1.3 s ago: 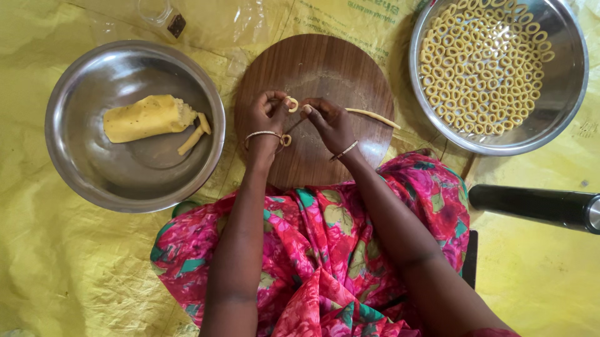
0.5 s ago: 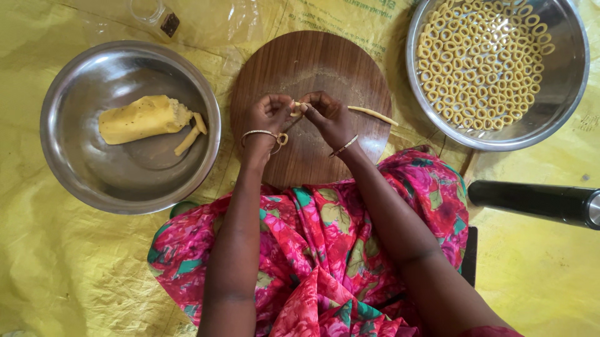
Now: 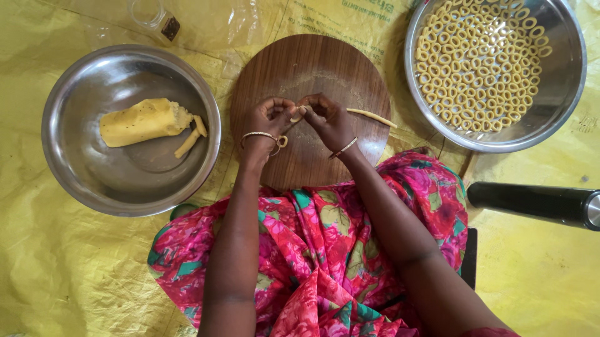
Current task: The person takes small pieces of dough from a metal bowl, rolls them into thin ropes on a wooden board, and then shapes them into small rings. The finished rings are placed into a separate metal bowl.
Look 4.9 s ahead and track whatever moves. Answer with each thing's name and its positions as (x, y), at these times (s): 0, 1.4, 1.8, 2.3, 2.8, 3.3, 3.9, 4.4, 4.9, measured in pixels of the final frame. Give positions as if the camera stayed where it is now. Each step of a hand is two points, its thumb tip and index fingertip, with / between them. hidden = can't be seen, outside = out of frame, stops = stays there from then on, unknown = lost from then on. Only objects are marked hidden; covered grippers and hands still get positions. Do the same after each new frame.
small dough ring: hidden (311, 113) (308, 111) (309, 112) (307, 113) (283, 110) (293, 103) (303, 108) (306, 108)
left hand: (295, 108)/(293, 105) (299, 111)/(302, 111) (297, 107)/(304, 106) (301, 108)/(306, 107) (305, 110)/(304, 108) (294, 103)/(290, 100) (290, 100)/(289, 96) (296, 101)/(300, 101) (297, 101)/(296, 98)
right hand: (303, 110)/(303, 104) (319, 119)/(318, 112) (318, 114)/(319, 105) (317, 112)/(319, 104) (321, 110)/(314, 99) (314, 115)/(310, 106) (305, 120)/(299, 113) (306, 104)/(307, 96) (311, 103)/(311, 97)

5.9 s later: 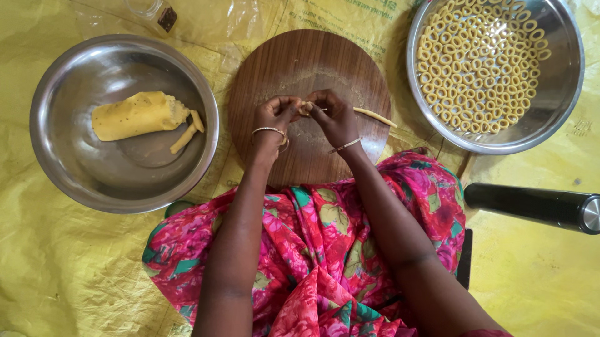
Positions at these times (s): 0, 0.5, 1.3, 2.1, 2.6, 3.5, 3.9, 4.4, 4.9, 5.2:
thin dough rope: (359, 110) (359, 110) (359, 110) (359, 110) (324, 111) (365, 115) stops
small dough ring: (306, 109) (304, 105) (302, 105) (253, 110) (254, 112) stops
left hand: (299, 102)/(299, 100) (293, 99)/(296, 95) (299, 103)/(298, 98) (252, 106)/(252, 103) (266, 96)/(269, 94) (306, 110)/(304, 101) (306, 105)/(302, 103) (312, 108)/(315, 107) (311, 109)/(315, 109) (313, 114)/(314, 112)
right hand: (308, 106)/(309, 98) (315, 100)/(308, 95) (313, 102)/(310, 93) (340, 96)/(336, 89) (288, 110)/(288, 105) (338, 113)/(334, 109) (331, 112)/(330, 109) (328, 113)/(328, 109) (323, 114)/(324, 109) (323, 114)/(322, 109)

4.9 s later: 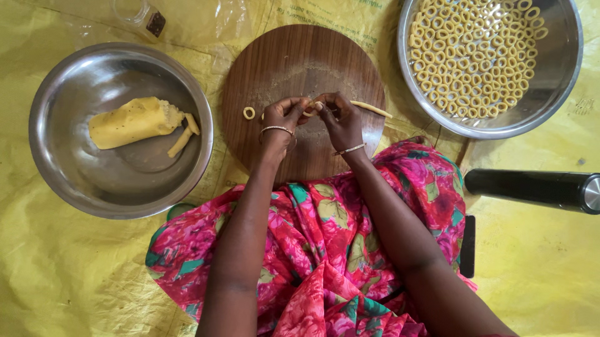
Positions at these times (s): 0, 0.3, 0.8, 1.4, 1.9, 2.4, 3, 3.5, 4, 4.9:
small dough ring: (310, 110) (311, 112) (310, 107) (311, 105) (311, 107) (311, 109) (309, 110) (307, 105) (310, 103) (433, 60)
left hand: (306, 101)/(310, 101) (308, 106)/(309, 104) (305, 103)/(305, 97) (304, 102)/(304, 96) (307, 104)/(305, 102) (304, 100)/(307, 100) (305, 103)/(304, 95) (300, 99)/(299, 92) (299, 101)/(298, 92) (307, 97)/(305, 94)
right hand: (318, 105)/(319, 100) (318, 106)/(316, 100) (320, 105)/(320, 98) (320, 105)/(320, 100) (320, 105)/(319, 100) (321, 104)/(317, 98) (319, 104)/(316, 95) (316, 106)/(314, 101) (321, 103)/(316, 98) (430, 57)/(435, 55)

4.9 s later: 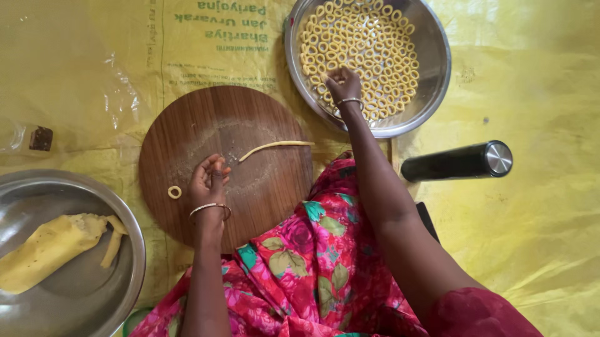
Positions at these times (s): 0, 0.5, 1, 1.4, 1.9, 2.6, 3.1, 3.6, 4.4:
left hand: (218, 163)/(218, 157) (221, 163)/(222, 159) (218, 162)/(218, 158) (207, 165)/(208, 161) (154, 170)/(155, 162) (172, 174)/(166, 166) (182, 170)/(176, 163) (181, 170)/(175, 162) (177, 188)/(176, 179)
right hand: (326, 75)/(330, 72) (315, 81)/(318, 78) (318, 80)/(316, 79) (315, 76)/(312, 73) (210, 202)/(203, 197) (323, 83)/(326, 77) (324, 91)/(327, 87) (325, 92)/(323, 90) (319, 89)/(316, 86)

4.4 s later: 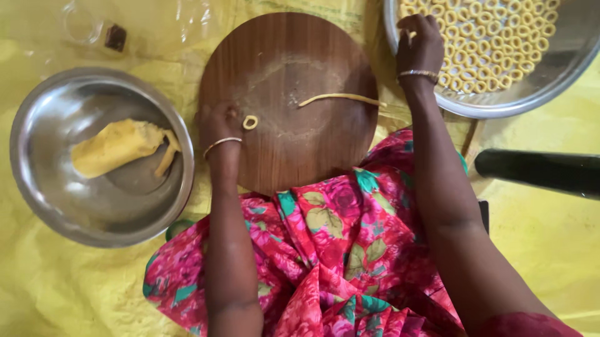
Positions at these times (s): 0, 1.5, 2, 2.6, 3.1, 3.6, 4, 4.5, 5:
small dough ring: (250, 122) (273, 105) (280, 94) hidden hidden hidden hidden hidden hidden
small dough ring: (229, 124) (229, 124) (229, 124) (229, 124) (229, 124) (229, 124) (229, 124) (228, 122) (273, 108)
left hand: (232, 116)/(233, 107) (265, 107)/(263, 97) (268, 104)/(268, 91) (270, 102)/(273, 97) (269, 102)/(273, 99) (269, 102)/(274, 98) (231, 99)/(229, 97) (224, 122)/(220, 119) (266, 108)/(260, 97)
right hand: (406, 33)/(404, 27) (289, 98)/(280, 96) (286, 91)/(292, 84) (415, 51)/(423, 49) (418, 52)/(419, 49) (414, 55)/(417, 51) (404, 41)/(409, 30) (314, 89)/(311, 84) (285, 108)/(280, 102)

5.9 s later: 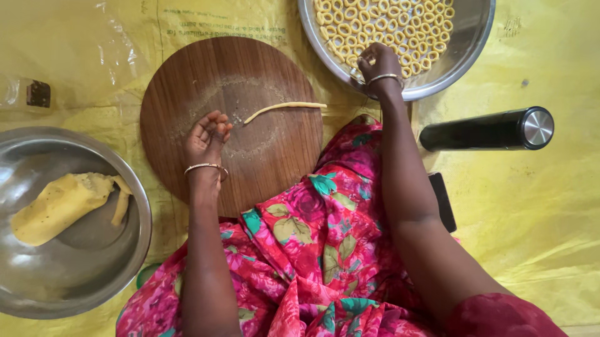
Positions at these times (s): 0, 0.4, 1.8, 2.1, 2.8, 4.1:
steel bowl of dough rings: (397, 12) (397, 12) (397, 12) outside (387, 10) (371, 18)
thin dough rope: (283, 105) (283, 105) (283, 105) (283, 105) (283, 105) (224, 135)
left hand: (222, 125)/(217, 115) (222, 124)/(219, 116) (225, 124)/(221, 116) (222, 121)/(218, 113) (218, 119)/(216, 112) (192, 150)/(190, 149)
right hand: (361, 62)/(365, 59) (360, 61)/(359, 60) (366, 58)/(366, 55) (381, 95)/(384, 81) (331, 75)/(334, 70) (259, 112)/(244, 105)

